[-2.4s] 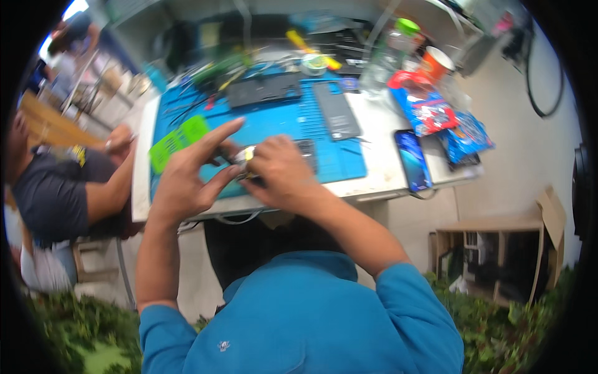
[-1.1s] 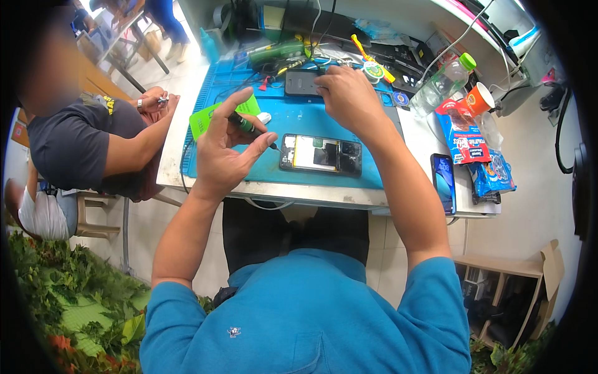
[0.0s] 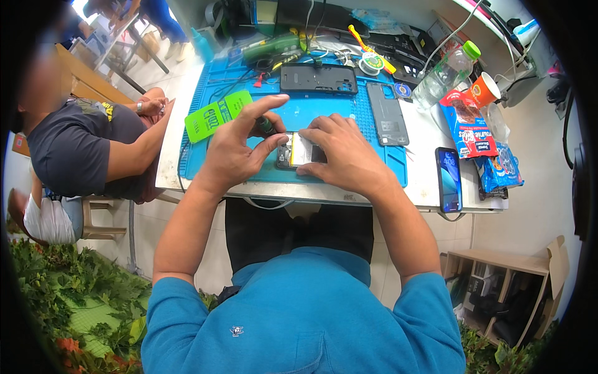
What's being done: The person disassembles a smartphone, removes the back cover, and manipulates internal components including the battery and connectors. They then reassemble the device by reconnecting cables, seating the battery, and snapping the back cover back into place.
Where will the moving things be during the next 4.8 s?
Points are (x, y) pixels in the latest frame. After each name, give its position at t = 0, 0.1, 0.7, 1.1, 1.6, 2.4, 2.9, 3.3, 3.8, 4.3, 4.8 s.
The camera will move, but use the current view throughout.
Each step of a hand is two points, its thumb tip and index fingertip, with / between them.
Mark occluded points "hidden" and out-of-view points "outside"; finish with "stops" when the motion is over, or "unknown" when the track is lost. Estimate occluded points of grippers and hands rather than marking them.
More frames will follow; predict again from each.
green and black screwdriver: (266, 127) (271, 128) (274, 123) (282, 118) (271, 123) (275, 123) (285, 126) (289, 118) (263, 111) (264, 103) (276, 103)
left hand: (283, 139)/(283, 97) (284, 143)/(294, 103) (288, 135)/(295, 100) (291, 134)/(308, 96) (294, 137)/(294, 101) (285, 129)/(296, 114) (295, 136)/(309, 118) (294, 140)/(317, 91) (284, 126)/(256, 67) (283, 115)/(256, 61) (290, 120)/(285, 71)
right hand: (303, 171)/(304, 135) (303, 171)/(305, 135) (303, 169)/(305, 136) (310, 171)/(312, 146) (307, 176)/(308, 158) (306, 204)/(309, 195) (307, 201)/(309, 192) (307, 208)/(311, 197) (300, 209)/(305, 202) (300, 205)/(306, 201) (301, 204)/(307, 200)

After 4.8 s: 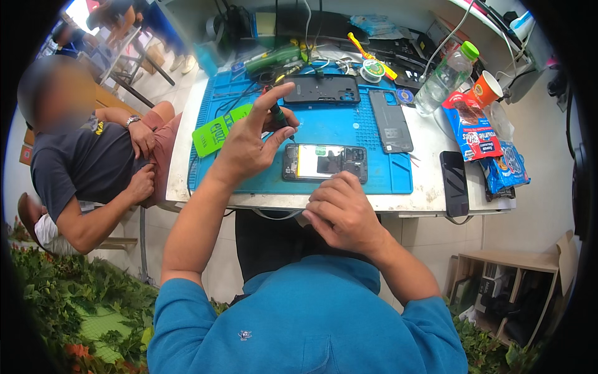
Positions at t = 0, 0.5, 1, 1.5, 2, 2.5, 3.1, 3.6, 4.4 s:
green and black screwdriver: (279, 117) (289, 123) (295, 119) (289, 112) (292, 114) (286, 115) (287, 115) (284, 120) (258, 119)
left hand: (294, 132)/(287, 85) (300, 135)/(302, 96) (306, 133)/(309, 98) (303, 126)/(300, 93) (309, 127)/(308, 94) (295, 124)/(303, 90) (293, 125)/(306, 87) (290, 130)/(304, 88) (277, 126)/(259, 79)
right hand: (309, 214)/(314, 210) (333, 186)/(338, 184) (331, 155)/(333, 150) (333, 148)/(336, 143) (317, 147)/(310, 143) (364, 121)/(356, 116) (328, 145)/(319, 142) (313, 145)/(305, 144) (301, 132)/(306, 129)

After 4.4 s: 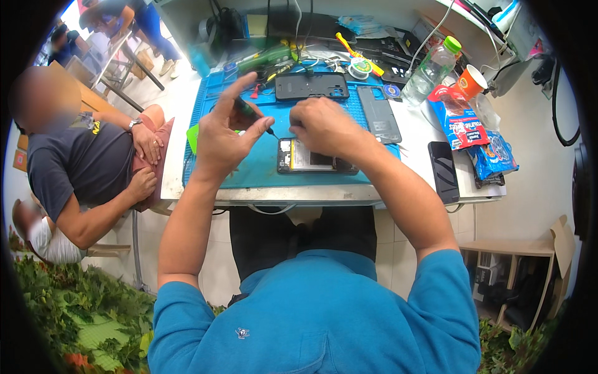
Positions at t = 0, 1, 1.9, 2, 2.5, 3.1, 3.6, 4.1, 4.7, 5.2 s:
green and black screwdriver: (252, 114) (267, 128) (264, 124) (263, 125) (265, 124) (270, 124) (265, 120) (265, 123) (256, 133) (255, 134)
left hand: (271, 121)/(253, 75) (283, 138)/(286, 104) (280, 133)/(275, 109) (277, 133)/(273, 111) (282, 137)/(279, 108) (280, 138)/(285, 105) (277, 135)/(283, 100) (277, 141)/(278, 93) (274, 147)/(264, 99) (273, 146)/(264, 104)
right hand: (293, 128)/(297, 124) (323, 97)/(321, 92) (365, 124)/(363, 121) (362, 124)/(361, 122) (306, 162)/(304, 160) (311, 158)/(304, 151) (301, 151)/(295, 148) (293, 150)/(288, 146) (311, 97)/(311, 96) (315, 88)/(314, 86)

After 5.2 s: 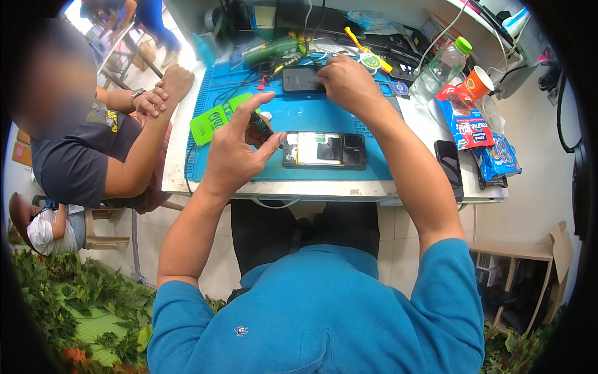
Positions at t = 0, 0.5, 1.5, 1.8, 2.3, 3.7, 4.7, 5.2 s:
green and black screwdriver: (262, 126) (281, 136) (277, 127) (280, 130) (275, 132) (257, 125) (274, 147) (268, 142)
left hand: (280, 139)/(273, 95) (295, 144)/(301, 115) (281, 142)/(290, 106) (289, 143)/(300, 105) (284, 141)/(298, 108) (280, 137)/(262, 87) (282, 159)/(295, 129) (282, 155)/(290, 121)
right hand: (323, 81)/(322, 80) (322, 127)/(320, 124) (314, 171)/(311, 165) (314, 170)/(310, 164) (311, 168)/(308, 163) (295, 159)/(296, 152) (316, 79)/(310, 77) (327, 119)/(322, 118)

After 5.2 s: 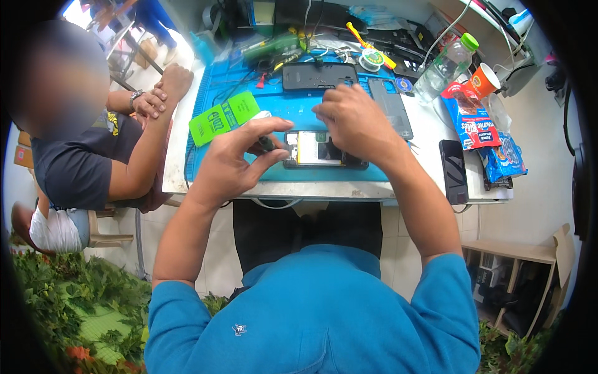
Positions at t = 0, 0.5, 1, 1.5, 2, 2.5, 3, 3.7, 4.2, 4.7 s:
green and black screwdriver: (266, 144) (268, 138) (273, 138) (271, 140) (268, 141) (260, 130) (267, 130) (279, 138) (275, 138) (276, 132)
left hand: (282, 157)/(288, 122) (282, 152)/(296, 116) (282, 153)/(299, 117) (282, 154)/(297, 111) (279, 154)/(297, 110) (279, 148)/(264, 94) (286, 147)/(272, 100) (287, 152)/(294, 109) (288, 149)/(292, 117) (282, 144)/(298, 108)
right hand: (328, 119)/(323, 118) (308, 168)/(309, 163) (303, 183)/(305, 172) (302, 186)/(304, 175) (305, 175)/(306, 167) (296, 170)/(297, 160) (331, 87)/(330, 86) (324, 75)/(322, 72) (328, 136)/(319, 131) (327, 176)/(315, 166)

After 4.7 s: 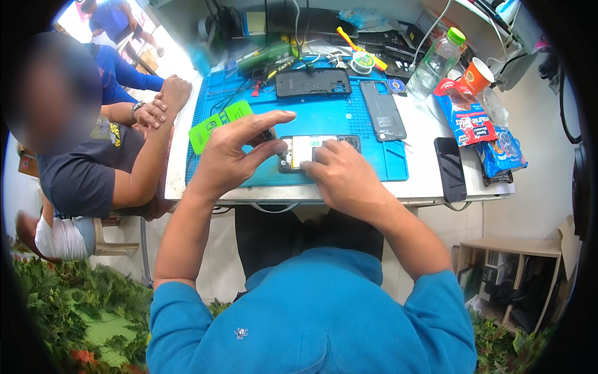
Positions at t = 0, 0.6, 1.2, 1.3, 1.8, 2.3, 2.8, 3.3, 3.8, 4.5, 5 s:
green and black screwdriver: (269, 137) (271, 139) (272, 143) (265, 141) (271, 138) (256, 128) (260, 125) (260, 119) (274, 118) (282, 116) (279, 115)
left hand: (276, 149)/(289, 114) (284, 153)/(295, 109) (278, 154)/(292, 110) (276, 154)/(291, 112) (278, 154)/(293, 108) (279, 145)/(263, 91) (280, 137)/(265, 91) (280, 130)/(264, 87) (287, 133)/(288, 89) (291, 127)/(301, 93) (288, 126)/(301, 88)
right hand: (322, 179)/(310, 169) (308, 188)/(299, 171) (308, 194)/(301, 173) (308, 194)/(301, 175) (314, 195)/(308, 187) (304, 166)/(302, 156) (313, 85)/(316, 82) (309, 84)/(311, 81) (309, 94)/(309, 92) (321, 164)/(314, 160) (316, 180)/(309, 168)

